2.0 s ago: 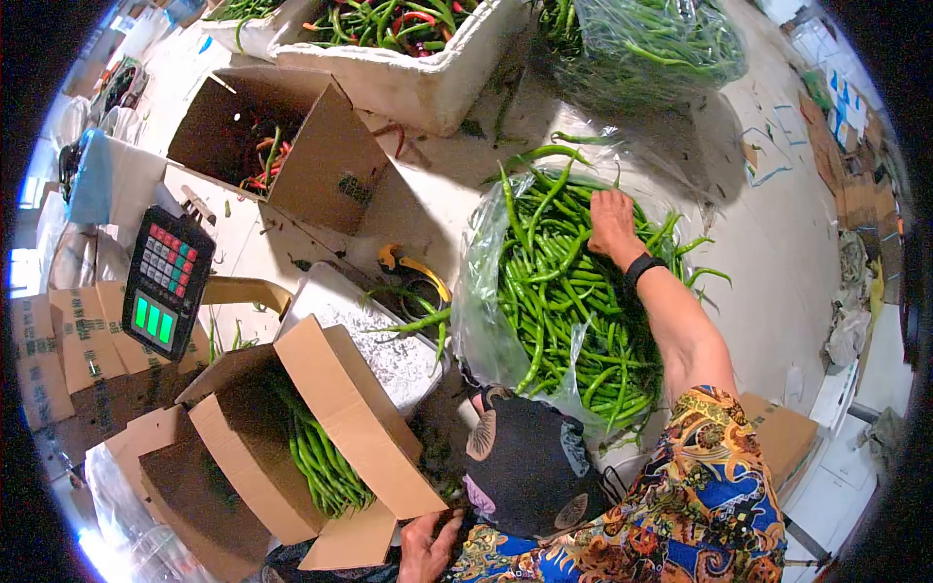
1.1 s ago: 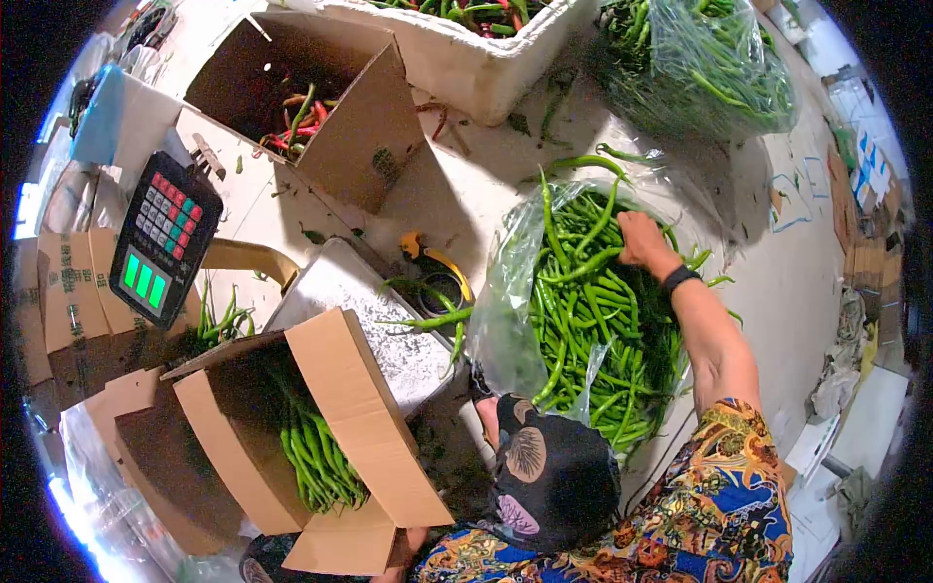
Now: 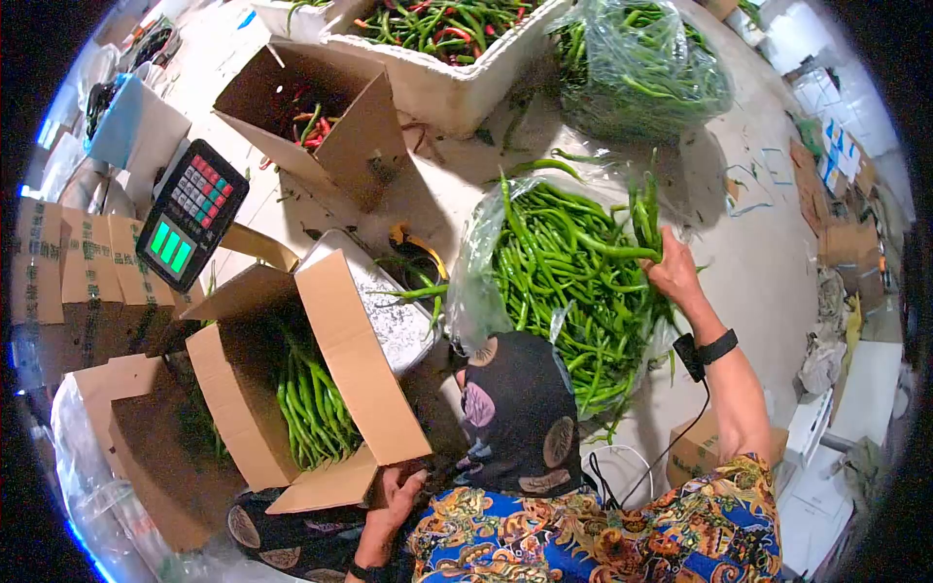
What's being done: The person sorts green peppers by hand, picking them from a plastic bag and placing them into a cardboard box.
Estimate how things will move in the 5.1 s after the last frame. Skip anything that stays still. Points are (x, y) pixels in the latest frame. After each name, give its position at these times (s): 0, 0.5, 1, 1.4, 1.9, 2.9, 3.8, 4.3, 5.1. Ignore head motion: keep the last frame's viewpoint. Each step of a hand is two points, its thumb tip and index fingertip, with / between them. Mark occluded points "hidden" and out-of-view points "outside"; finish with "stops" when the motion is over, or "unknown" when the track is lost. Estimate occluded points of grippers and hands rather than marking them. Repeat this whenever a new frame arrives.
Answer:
bunch of green peppers: (643, 230) (686, 371) (496, 480) (461, 475) (463, 448) (430, 459) (433, 458) (458, 437) (391, 473)
pair of green peppers: hidden hidden (453, 455) (388, 475) (316, 496) (282, 451) hidden hidden hidden
bent green pepper: hidden hidden hidden hidden hidden hidden (399, 457) (223, 553) hidden
left hand: (423, 478)/(416, 460) (447, 532)/(451, 506) (473, 501)/(474, 461) (434, 520)/(438, 474) (336, 518)/(340, 492) (267, 453)/(240, 422) (401, 476)/(385, 462) (198, 554)/(194, 531) (418, 521)/(430, 505)
right hand: (649, 261)/(658, 233) (693, 337)/(667, 305) (468, 477)/(449, 427) (436, 486)/(418, 426) (445, 463)/(418, 395) (441, 480)/(386, 421) (408, 454)/(398, 420) (449, 381)/(437, 384) (390, 418)/(364, 421)

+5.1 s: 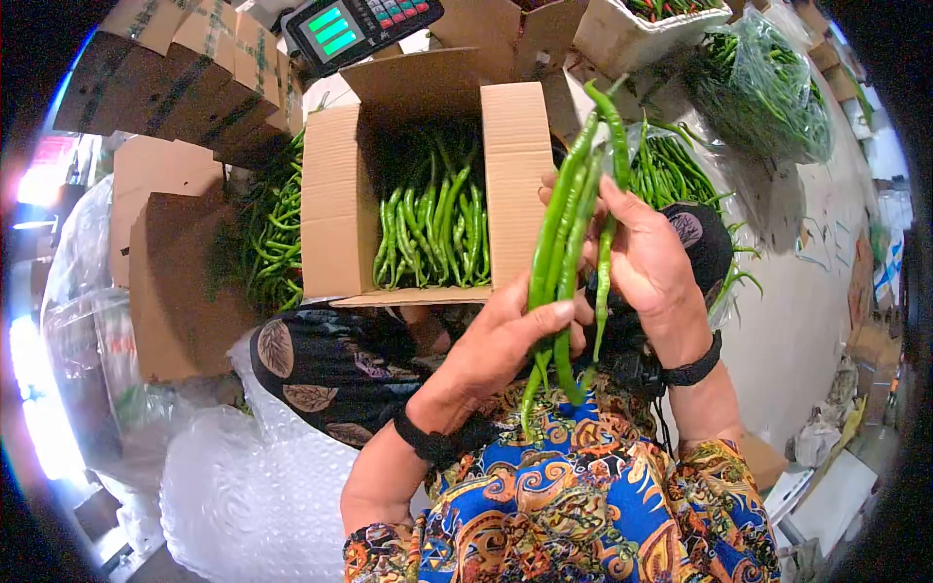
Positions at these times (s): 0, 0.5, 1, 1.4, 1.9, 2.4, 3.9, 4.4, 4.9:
bunch of green peppers: (573, 240) (569, 234) (572, 213) (567, 216) (670, 219) (679, 236) (592, 210) (583, 212) (499, 184)
slender green pepper: hidden hidden hidden hidden hidden hidden (574, 195) (472, 197) hidden
left hand: (579, 308)/(582, 304) (579, 281)/(580, 269) (581, 247)/(585, 233) (562, 234)/(557, 208) (614, 347)/(629, 285) (515, 310)/(521, 289) (489, 246)/(481, 230) (469, 265)/(461, 267) (493, 267)/(468, 223)
right hand: (606, 176)/(572, 176) (652, 207)/(628, 197) (581, 283)/(584, 249) (623, 240)/(608, 222) (676, 214)/(648, 180) (694, 232)/(664, 180) (594, 193)/(540, 160) (574, 199)/(524, 177) (487, 160)/(470, 166)

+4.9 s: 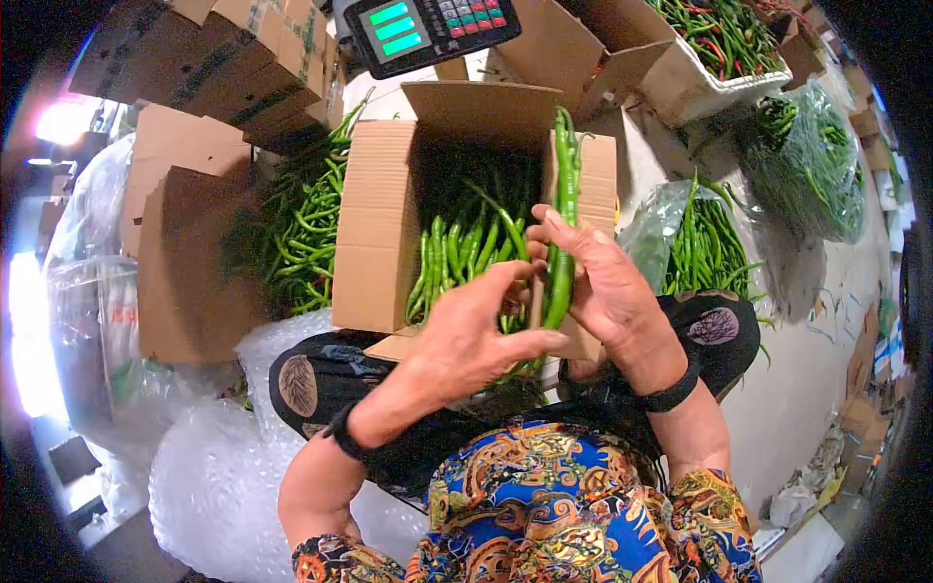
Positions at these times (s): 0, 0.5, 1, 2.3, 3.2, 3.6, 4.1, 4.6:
bunch of green peppers: (563, 240) (519, 254) (494, 238) (521, 254) (502, 263) stops
long green pepper: hidden (474, 244) (454, 252) (416, 229) (427, 238) (444, 229) (400, 256) (434, 263)
left hand: (550, 330)/(528, 276) (498, 285)/(512, 276) (449, 278)/(448, 267) (410, 282)/(416, 279) (408, 290)/(415, 274) (443, 207)/(440, 201) (424, 184)/(428, 158) (426, 238)/(420, 213)
right hand: (561, 219)/(538, 217) (530, 230)/(508, 224) (468, 219)/(469, 216) (500, 260)/(496, 249) (571, 281)/(553, 261) (782, 266)/(767, 251) (729, 307)/(717, 297) (717, 362)/(701, 353)

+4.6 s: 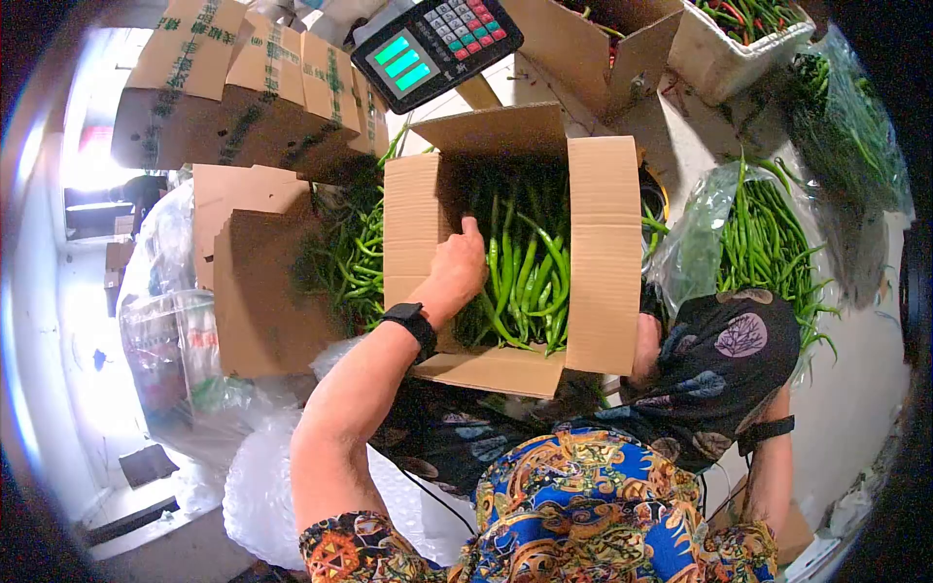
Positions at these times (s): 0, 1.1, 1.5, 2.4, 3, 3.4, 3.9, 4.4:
bunch of green peppers: hidden hidden hidden hidden (746, 360) (763, 351) (787, 337) (813, 319)
left hand: (471, 254)/(462, 231) (618, 387)/(630, 344) (642, 398)/(658, 352) (624, 434)/(625, 406) (608, 433)/(608, 406) (603, 425)/(604, 395) (606, 420)/(608, 391) (602, 425)/(602, 397)
right hand: (774, 358)/(758, 348) (784, 239)/(789, 235) (760, 272)/(774, 255) (716, 373)/(731, 340) (741, 371)/(752, 339) (719, 351)/(726, 320) (731, 335)/(728, 322) (796, 330)/(803, 317)

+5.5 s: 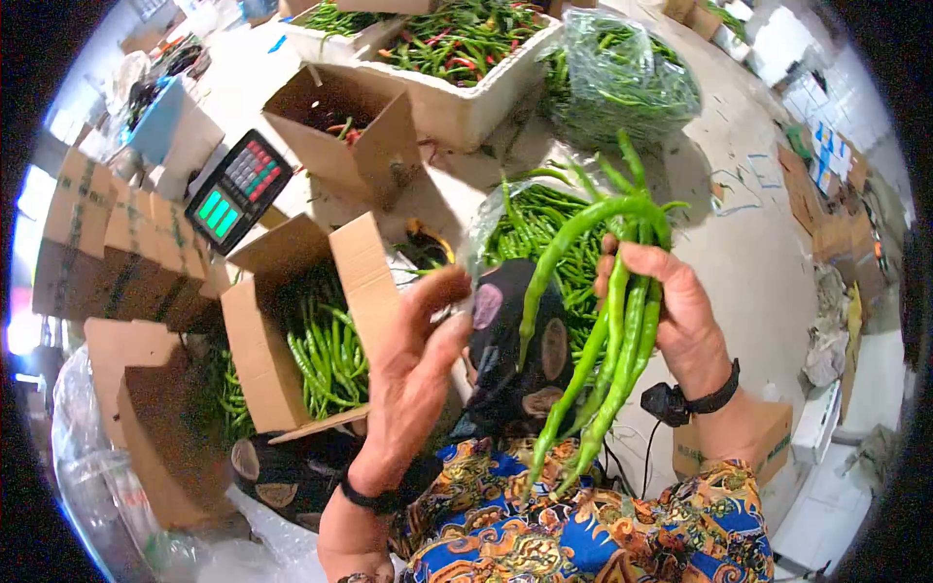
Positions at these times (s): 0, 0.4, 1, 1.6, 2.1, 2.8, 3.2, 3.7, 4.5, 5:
bunch of green peppers: (624, 313) (499, 383) (452, 388) (466, 350) (449, 312) (417, 242) (417, 231) (418, 227) (408, 271) (409, 271)
hook-shaped green pepper: (566, 236) (416, 329) (337, 327) (315, 305) (206, 341) (287, 352) (291, 333) (291, 333) (330, 384) (278, 346)
left hand: (462, 314)/(458, 277) (436, 348)/(452, 343) (354, 352)/(372, 342) (335, 353)/(360, 340) (221, 375)/(237, 366) (306, 376)/(314, 379) (305, 327)/(303, 309) (314, 313)/(311, 315) (351, 411)/(338, 409) (271, 406)/(269, 403)
right hand: (631, 246)/(609, 252) (480, 360)/(463, 336) (443, 392)/(427, 357) (464, 361)/(450, 334) (447, 305)/(429, 280) (417, 240)/(412, 228) (414, 241)/(414, 228) (411, 241)/(417, 227) (395, 263)/(396, 247) (397, 268)/(393, 253)

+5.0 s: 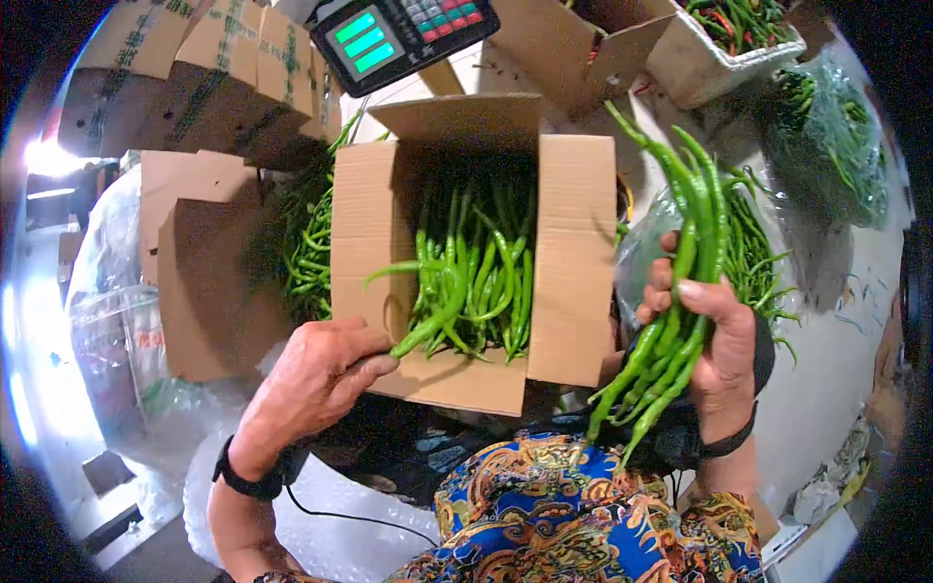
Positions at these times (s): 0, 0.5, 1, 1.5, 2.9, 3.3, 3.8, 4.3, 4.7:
bunch of green peppers: (688, 291) (643, 297) (635, 337) (672, 332) (681, 340) (689, 318) (671, 333) (664, 347) (683, 339)
curved green pepper: hidden (612, 279) (524, 312) (452, 291) hidden hidden hidden hidden hidden
long green pepper: hidden hidden hidden hidden hidden hidden (558, 323) (463, 332) (422, 325)
left hand: (392, 369)/(385, 356) (609, 359)/(598, 332) (527, 360)/(535, 338) (457, 325)/(478, 304) (622, 414)/(616, 377) (654, 383)/(633, 350) (563, 344)/(574, 312) (445, 326)/(461, 290) (375, 292)/(384, 269)
right hand: (689, 289)/(663, 238) (636, 315)/(609, 258) (640, 323)/(603, 277) (684, 311)/(642, 262) (663, 356)/(651, 297) (629, 361)/(660, 303) (650, 350)/(647, 300) (678, 338)/(650, 280) (716, 289)/(700, 265)

